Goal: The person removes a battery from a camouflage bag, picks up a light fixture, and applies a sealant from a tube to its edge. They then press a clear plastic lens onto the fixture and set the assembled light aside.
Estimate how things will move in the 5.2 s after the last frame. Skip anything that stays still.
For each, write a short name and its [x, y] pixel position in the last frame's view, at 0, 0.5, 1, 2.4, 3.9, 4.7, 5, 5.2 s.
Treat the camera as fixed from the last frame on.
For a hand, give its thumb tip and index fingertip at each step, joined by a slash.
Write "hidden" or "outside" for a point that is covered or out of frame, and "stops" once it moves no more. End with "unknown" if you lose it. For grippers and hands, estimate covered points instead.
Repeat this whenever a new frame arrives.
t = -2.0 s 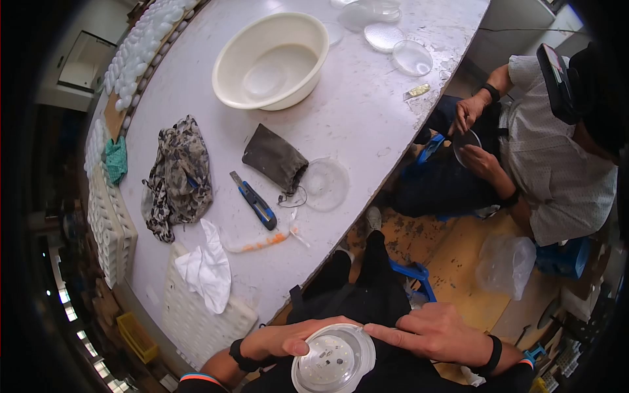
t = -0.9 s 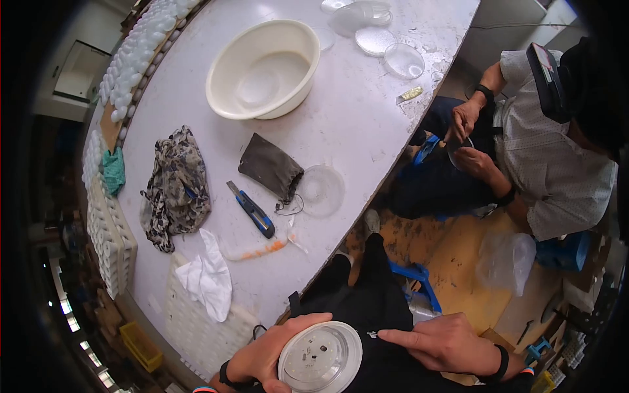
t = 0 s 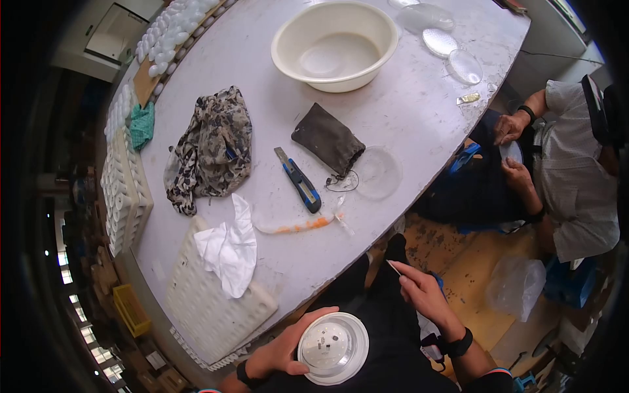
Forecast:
round white light fixture: [333, 348] [321, 357] [330, 351] [324, 352] [336, 354] [315, 355] [310, 360] [310, 360]
small thin metal blade: [394, 267] hidden hidden [347, 323] hidden hidden [323, 330] [316, 334]
left hand: [312, 372]/[330, 308] [293, 358]/[337, 322] [299, 348]/[337, 317] [305, 375]/[339, 317] [310, 337]/[361, 333] [290, 344]/[340, 331] [301, 353]/[338, 337] [298, 349]/[338, 340]
right hand: [401, 281]/[392, 261] [373, 337]/[344, 324] [365, 336]/[343, 316] [374, 337]/[350, 321] [384, 332]/[352, 318] [355, 339]/[334, 325] [355, 340]/[320, 328] [354, 347]/[321, 334]

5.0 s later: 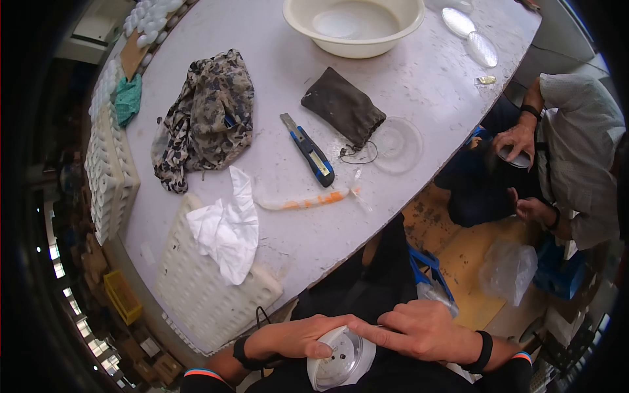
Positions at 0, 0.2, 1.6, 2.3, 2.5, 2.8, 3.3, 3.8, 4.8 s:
round white light fixture: [341, 358] [342, 357] [352, 354] [371, 354] [370, 354] [376, 344] [370, 353] [364, 351] [369, 363]
small thin metal blade: [355, 323] [348, 328] [377, 320] [395, 320] [396, 329] [402, 312] [398, 320] [394, 329] [390, 330]
left hand: [336, 354]/[364, 327] [337, 351]/[364, 330] [342, 353]/[369, 322] [363, 348]/[381, 321] [360, 351]/[378, 318] [364, 379]/[379, 302] [359, 386]/[371, 311] [359, 392]/[356, 311] [352, 389]/[374, 324]
right hand: [388, 330]/[355, 321] [389, 339]/[356, 328] [402, 331]/[388, 320] [424, 338]/[400, 321] [425, 349]/[402, 331] [425, 332]/[413, 313] [409, 336]/[386, 326] [418, 342]/[401, 327] [421, 343]/[398, 329]

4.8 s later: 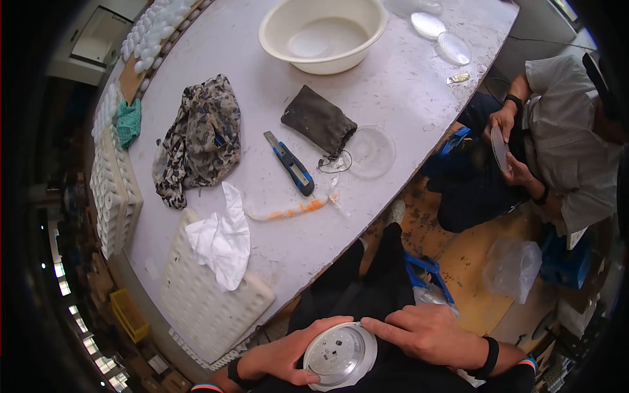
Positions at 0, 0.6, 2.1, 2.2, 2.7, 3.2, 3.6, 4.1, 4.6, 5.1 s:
round white light fixture: [340, 356] [339, 351] [330, 348] [330, 349] [332, 352] [333, 350] [335, 351] [329, 357] [320, 347] [326, 351]
small thin metal blade: [359, 322] hidden hidden hidden hidden hidden hidden [354, 327] [369, 308] [339, 309]
left hand: [323, 381]/[345, 317] [318, 374]/[344, 312] [299, 354]/[338, 305] unknown
right hand: [394, 338]/[365, 321] [377, 330]/[352, 318] [367, 329]/[347, 314] [365, 329]/[347, 312] [357, 331]/[337, 315] [366, 338]/[339, 332] [375, 323]/[343, 313] [388, 350]/[355, 329] [379, 333]/[370, 311] [356, 326]/[345, 306]

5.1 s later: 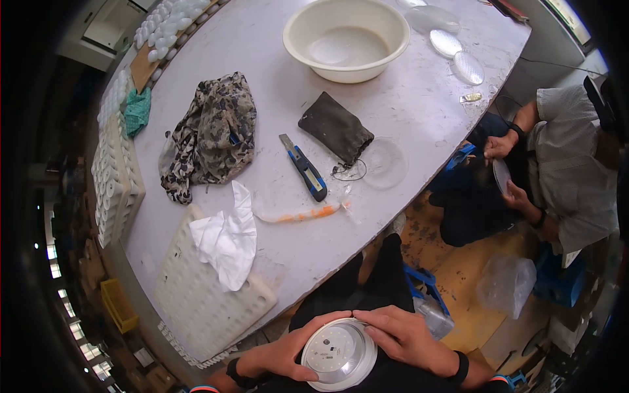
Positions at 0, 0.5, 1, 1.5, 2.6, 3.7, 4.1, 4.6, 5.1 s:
small thin metal blade: [353, 313] hidden hidden hidden hidden [364, 306] hidden hidden hidden
left hand: [321, 380]/[343, 312] [326, 379]/[341, 314] outside/[355, 319] outside/[334, 313] [333, 389]/[346, 309] [328, 359]/[355, 305] [332, 352]/[359, 310] [337, 359]/[360, 317] [339, 356]/[364, 310]
right hand: [368, 331]/[360, 311] [375, 336]/[363, 318] [372, 343]/[348, 334] [385, 333]/[368, 316] [386, 333]/[364, 311] [389, 315]/[369, 297] [390, 323]/[362, 310] [389, 330]/[360, 313] [408, 332]/[380, 316]

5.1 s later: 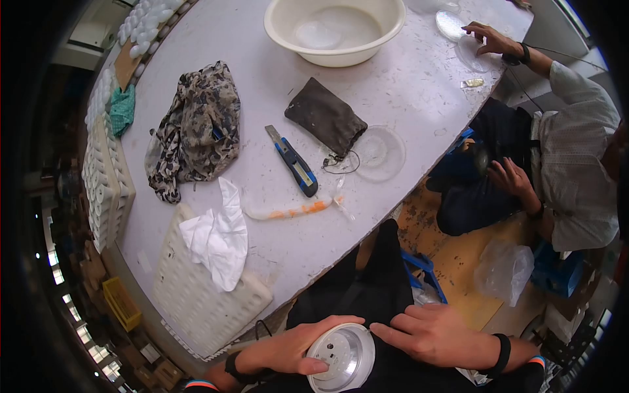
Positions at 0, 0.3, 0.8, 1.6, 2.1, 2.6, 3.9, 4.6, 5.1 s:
round white light fixture: [340, 358] [319, 342] [325, 363] [328, 365] [322, 361] [322, 362] [337, 363] [340, 361] [356, 354]
small thin metal blade: hidden [372, 309] hidden hidden [365, 352] hidden hidden hidden hidden
left hand: [332, 369]/[357, 317] [288, 336]/[340, 299] outside/[331, 319] outside/[337, 324] outside/[318, 318] outside/[316, 326] outside/[337, 320] outside/[343, 333] outside/[349, 318]
right hand: [402, 341]/[374, 327] [402, 318]/[380, 302] [378, 340]/[352, 327] [387, 357]/[359, 333] [395, 363]/[368, 350] [376, 342]/[356, 328] [371, 351]/[348, 331] [393, 347]/[377, 331] [400, 346]/[385, 326]

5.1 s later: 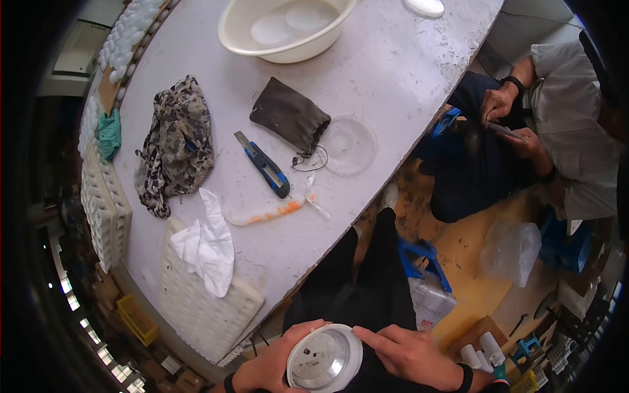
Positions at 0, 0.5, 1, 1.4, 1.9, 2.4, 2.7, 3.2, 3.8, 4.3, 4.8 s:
round white light fixture: [324, 359] [336, 353] [340, 353] [335, 353] [326, 347] [325, 352] [327, 353] [329, 350] [338, 351] [336, 353] [332, 352]
left hand: outside/[318, 321] outside/[328, 319] [333, 392]/[337, 317] [316, 392]/[330, 315] [311, 387]/[313, 315] outside/[316, 323] outside/[326, 322] [314, 387]/[319, 314] outside/[337, 315] [323, 384]/[336, 316] [316, 378]/[332, 314]
right hand: [379, 349]/[355, 330] [385, 345]/[364, 324] [372, 336]/[347, 317] [390, 324]/[372, 307] [376, 320]/[363, 300] [375, 334]/[353, 316] [367, 333]/[345, 313] [374, 330]/[357, 312] [372, 332]/[350, 316] [354, 326]/[352, 307] [347, 322]/[345, 312]

